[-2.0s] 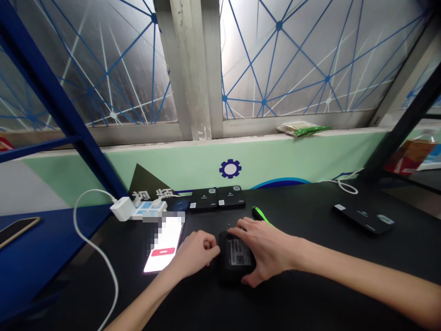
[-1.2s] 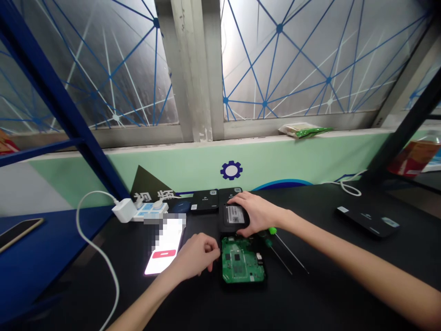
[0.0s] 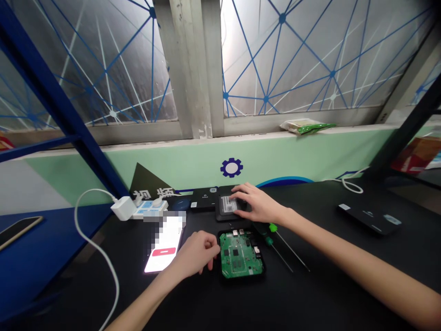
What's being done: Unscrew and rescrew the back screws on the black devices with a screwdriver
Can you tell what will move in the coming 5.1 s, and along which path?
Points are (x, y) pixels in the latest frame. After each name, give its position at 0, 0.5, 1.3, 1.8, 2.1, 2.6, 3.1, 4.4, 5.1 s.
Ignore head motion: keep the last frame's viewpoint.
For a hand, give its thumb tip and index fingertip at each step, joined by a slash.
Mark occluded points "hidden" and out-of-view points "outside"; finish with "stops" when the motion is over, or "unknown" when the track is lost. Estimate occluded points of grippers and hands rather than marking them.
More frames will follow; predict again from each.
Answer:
green circuit board: (240, 254) (240, 254) (240, 254) (240, 256) (239, 255) (239, 251) (254, 232) (244, 252) (241, 258)
right hand: (237, 213)/(231, 201) (270, 211)/(281, 217) (255, 245)/(254, 243) (252, 248)/(251, 241) (253, 246)/(255, 244) (253, 244)/(252, 241) (260, 233)/(261, 234) (257, 248)/(254, 244) (255, 250)/(253, 249)

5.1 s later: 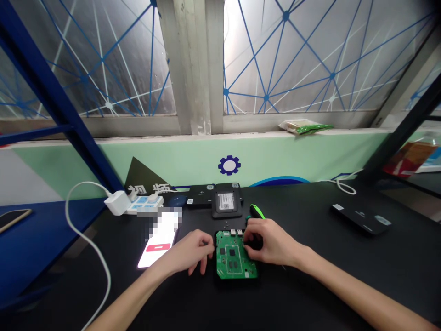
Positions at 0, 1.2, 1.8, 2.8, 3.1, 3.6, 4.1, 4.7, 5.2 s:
black back cover with label: (227, 203) (227, 203) (227, 203) (227, 203) (226, 203) (226, 203) (233, 204) (240, 247) (236, 251)
right hand: (250, 247)/(248, 246) (259, 217)/(261, 224) (258, 219)/(261, 225) (241, 216)/(230, 194) (233, 217)/(221, 190) (230, 220)/(220, 190) (238, 225)/(229, 192) (253, 283)/(232, 231) (248, 288)/(228, 234)

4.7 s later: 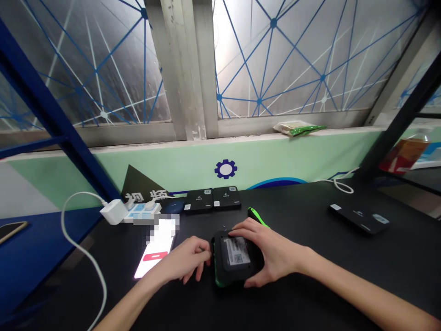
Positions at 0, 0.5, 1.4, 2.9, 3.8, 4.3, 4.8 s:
lime green and black screwdriver: (265, 226) (265, 226) (265, 226) (265, 226) (278, 215) (262, 208) (253, 218)
left hand: (211, 257)/(209, 267) (209, 258)/(207, 267) (206, 261)/(207, 267) (223, 260)/(209, 266) (223, 251)/(207, 263) stops
right hand: (250, 291)/(229, 237) (246, 296)/(224, 240) (240, 293)/(224, 240) (242, 289)/(225, 244) (267, 200)/(276, 211) (266, 208)/(263, 203) (256, 217)/(254, 215)

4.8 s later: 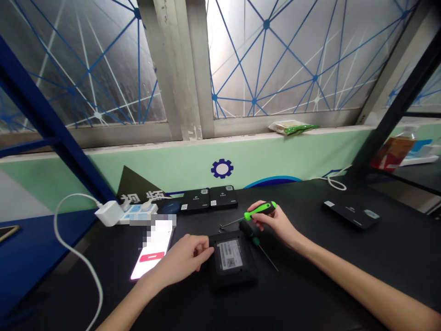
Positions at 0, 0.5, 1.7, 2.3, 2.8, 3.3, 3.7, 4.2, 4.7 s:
left hand: (217, 249)/(202, 263) (217, 249)/(203, 261) (218, 249)/(202, 262) (219, 255)/(221, 252) (220, 253)/(223, 253) (219, 254)/(225, 252) (218, 254)/(224, 254) (214, 244)/(219, 248) (214, 247)/(221, 245)

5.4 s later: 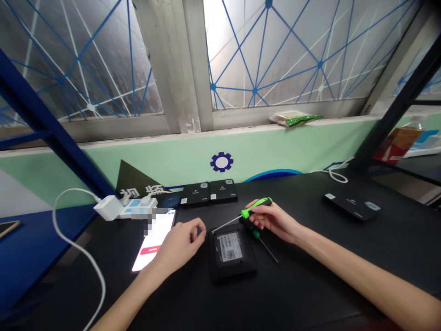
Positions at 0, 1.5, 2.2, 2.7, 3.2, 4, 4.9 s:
lime green and black screwdriver: (245, 214) (245, 213) (252, 214) (266, 203) (265, 205) (270, 203) (249, 226)
left hand: (206, 231)/(205, 237) (204, 238)/(216, 239) (208, 236)/(215, 240) (210, 238)/(215, 240) (211, 238)/(215, 239) (212, 239)/(217, 231) (211, 236)/(212, 233)
right hand: (252, 209)/(248, 208) (252, 207)/(248, 208) (256, 204)/(255, 207) (269, 188)/(270, 197) (268, 191)/(269, 198) (272, 188)/(274, 197) (250, 210)/(252, 218)

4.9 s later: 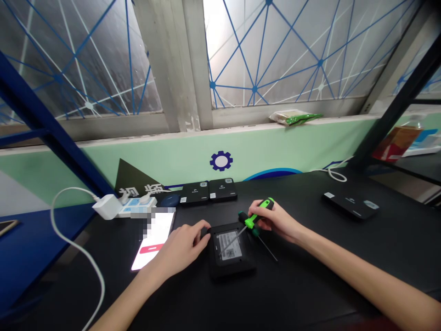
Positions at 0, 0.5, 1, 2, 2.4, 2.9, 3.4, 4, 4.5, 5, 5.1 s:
black back cover with label: (230, 248) (230, 248) (231, 247) (229, 242) (228, 242) (226, 241) (226, 242) (225, 245) (223, 238) stops
black device case: (232, 256) (232, 256) (232, 254) (230, 250) (230, 249) (227, 249) (227, 249) (226, 252) (224, 245) stops
lime green and black screwdriver: (249, 224) (251, 218) (260, 214) (261, 215) (261, 212) (261, 209) (260, 211) (251, 210) (245, 202) (230, 194) (230, 193)
left hand: (210, 234)/(211, 232) (213, 241)/(214, 229) (225, 278)/(223, 226) (222, 253)/(217, 221) (215, 244)/(201, 245) (209, 252)/(225, 250) (216, 261)/(228, 262) (209, 235)/(212, 231) (216, 232)/(218, 217) (223, 244)/(220, 216) (224, 243)/(221, 215)
right hand: (249, 209)/(251, 216) (253, 201)/(255, 211) (258, 199)/(263, 206) (257, 199)/(265, 206) (258, 197)/(266, 204) (260, 195)/(267, 202) (258, 196)/(264, 202) (253, 202)/(256, 206) (242, 192)/(248, 199) (219, 191)/(232, 195) (223, 194)/(230, 196)

